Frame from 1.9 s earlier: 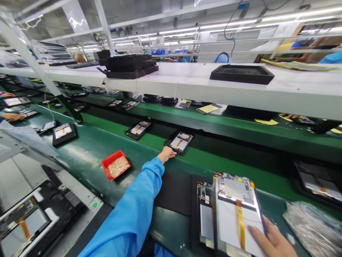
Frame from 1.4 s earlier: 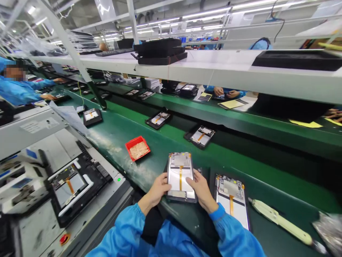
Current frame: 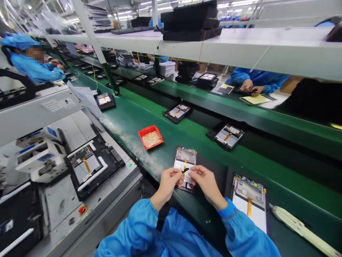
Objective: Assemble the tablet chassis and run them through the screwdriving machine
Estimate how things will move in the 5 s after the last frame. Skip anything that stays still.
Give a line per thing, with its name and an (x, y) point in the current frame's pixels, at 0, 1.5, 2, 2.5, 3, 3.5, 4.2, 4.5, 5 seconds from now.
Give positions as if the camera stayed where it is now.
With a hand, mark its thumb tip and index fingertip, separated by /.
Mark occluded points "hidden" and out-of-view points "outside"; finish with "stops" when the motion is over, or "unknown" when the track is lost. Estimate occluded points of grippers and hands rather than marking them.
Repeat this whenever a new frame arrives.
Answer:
open tablet chassis: (184, 167) (184, 167) (184, 167) (184, 167) (184, 167) (184, 167) (184, 167) (183, 168) (151, 170)
small black wired part: (185, 171) (187, 178) (185, 179) (195, 176) (185, 183) (183, 183) hidden hidden hidden
left hand: (184, 173)/(182, 175) (183, 180)/(186, 186) (181, 180)/(184, 185) (152, 139)/(153, 139) (150, 143)/(152, 144) (170, 189)/(179, 185) (171, 193)/(179, 187) (173, 181)/(171, 182) (135, 191)/(139, 193)
right hand: (189, 172)/(189, 171) (187, 178)/(187, 182) (186, 178)/(185, 182) (195, 177)/(196, 178) (187, 191)/(181, 188) (184, 191)/(179, 187) (193, 194)/(184, 185) (200, 186)/(196, 179) (170, 178)/(169, 173)

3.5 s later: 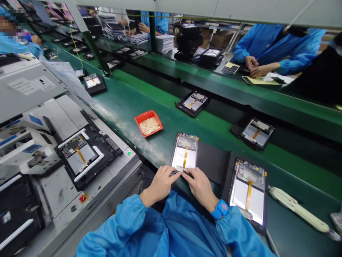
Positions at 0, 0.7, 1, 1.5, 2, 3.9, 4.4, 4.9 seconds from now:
open tablet chassis: (185, 153) (185, 153) (186, 155) (152, 159) (20, 221) (77, 150) (69, 154) (69, 154)
open tablet chassis: (79, 153) (79, 153) (79, 153) (79, 153) (76, 148) hidden hidden (203, 144)
left hand: (172, 176)/(181, 172) (172, 180)/(181, 174) (174, 168)/(173, 169) (135, 181)/(140, 182) (31, 247)/(42, 239) (67, 166)/(71, 153) (118, 172)/(125, 162) (155, 163)/(158, 158)
right hand: (187, 178)/(181, 173) (195, 180)/(186, 172) (202, 172)/(198, 166) (173, 167)/(171, 161) (61, 156)/(59, 143) unknown

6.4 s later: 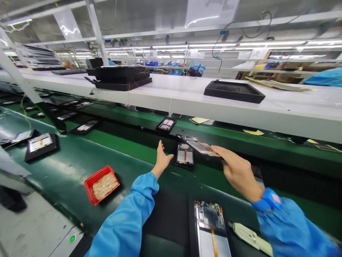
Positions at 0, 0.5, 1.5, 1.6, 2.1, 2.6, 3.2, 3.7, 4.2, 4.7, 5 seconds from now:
open tablet chassis: (200, 146) (152, 204) (143, 209) (143, 209) (143, 209) (143, 209) (143, 209) (143, 209) (147, 210) (135, 218) outside
small black wired part: hidden hidden (131, 229) (130, 229) (128, 232) (126, 232) (153, 230) (153, 229) hidden hidden hidden
left hand: (174, 155)/(164, 142) (127, 219)/(133, 219) (125, 235)/(131, 234) (126, 235)/(133, 234) (123, 235)/(128, 246) (118, 233)/(124, 239) (101, 185)/(101, 185) (136, 237)/(137, 235) (146, 229)/(141, 238) (126, 242)/(126, 253) outside
right hand: (225, 159)/(211, 148) (171, 222)/(158, 210) (130, 232)/(133, 232) (129, 232)/(132, 234) (128, 234)/(131, 234) (127, 234)/(130, 234) (157, 237)/(152, 237) (157, 239)/(151, 236) (169, 238)/(158, 228) (159, 211)/(161, 199) (68, 241)/(73, 229)

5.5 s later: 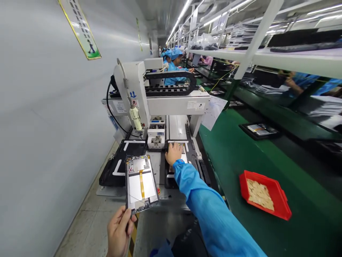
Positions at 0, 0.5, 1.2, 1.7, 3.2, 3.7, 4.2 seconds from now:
open tablet chassis: (177, 153) (199, 151) (296, 187) hidden outside outside hidden
open tablet chassis: (141, 183) (167, 161) (180, 160) (179, 161) hidden hidden hidden
left hand: (131, 208)/(131, 211) (159, 175)/(156, 181) (171, 169)/(169, 172) (168, 168)/(173, 163) outside unknown
right hand: (167, 153)/(169, 144) (203, 146)/(200, 138) (311, 176)/(322, 162) unknown

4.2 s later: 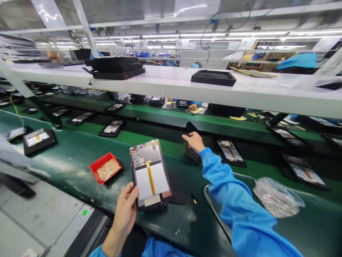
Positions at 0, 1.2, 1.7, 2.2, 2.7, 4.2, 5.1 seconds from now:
open tablet chassis: hidden (192, 147) (203, 150) stops
open tablet chassis: (150, 173) (239, 188) (237, 190) (177, 186) (167, 186) (164, 183) (164, 183)
black foam tray: (192, 143) (205, 151) stops
small black wired part: hidden hidden hidden hidden hidden (155, 203) (167, 186)
left hand: (142, 188)/(142, 185) (184, 153)/(180, 154) (187, 171)/(191, 157) (156, 198)/(157, 202) (156, 193)/(160, 192) (151, 205)/(154, 207) (103, 166)/(105, 166)
right hand: (186, 136)/(191, 136) (250, 183)/(246, 176) (250, 187)/(243, 179) (182, 179)/(179, 175) (155, 213)/(155, 205) (155, 206)/(155, 201) (166, 188)/(167, 189)

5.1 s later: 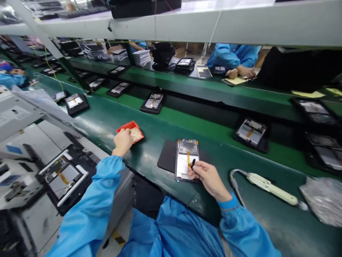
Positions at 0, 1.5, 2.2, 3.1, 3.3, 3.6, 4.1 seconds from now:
open tablet chassis: (188, 160) (188, 160) (191, 160) outside outside outside outside
open tablet chassis: (61, 177) (61, 177) (61, 177) (50, 171) (53, 173) (51, 169) (47, 149)
left hand: (130, 134)/(131, 133) (182, 189)/(189, 181) (182, 173)/(181, 171) outside outside/(20, 251) outside/(18, 251) (30, 208)/(39, 202)
right hand: (192, 166)/(192, 166) (200, 185)/(191, 177) (206, 176)/(203, 169) (42, 178)/(37, 168) (52, 163)/(48, 157) (41, 180)/(36, 169) (52, 146)/(53, 139)

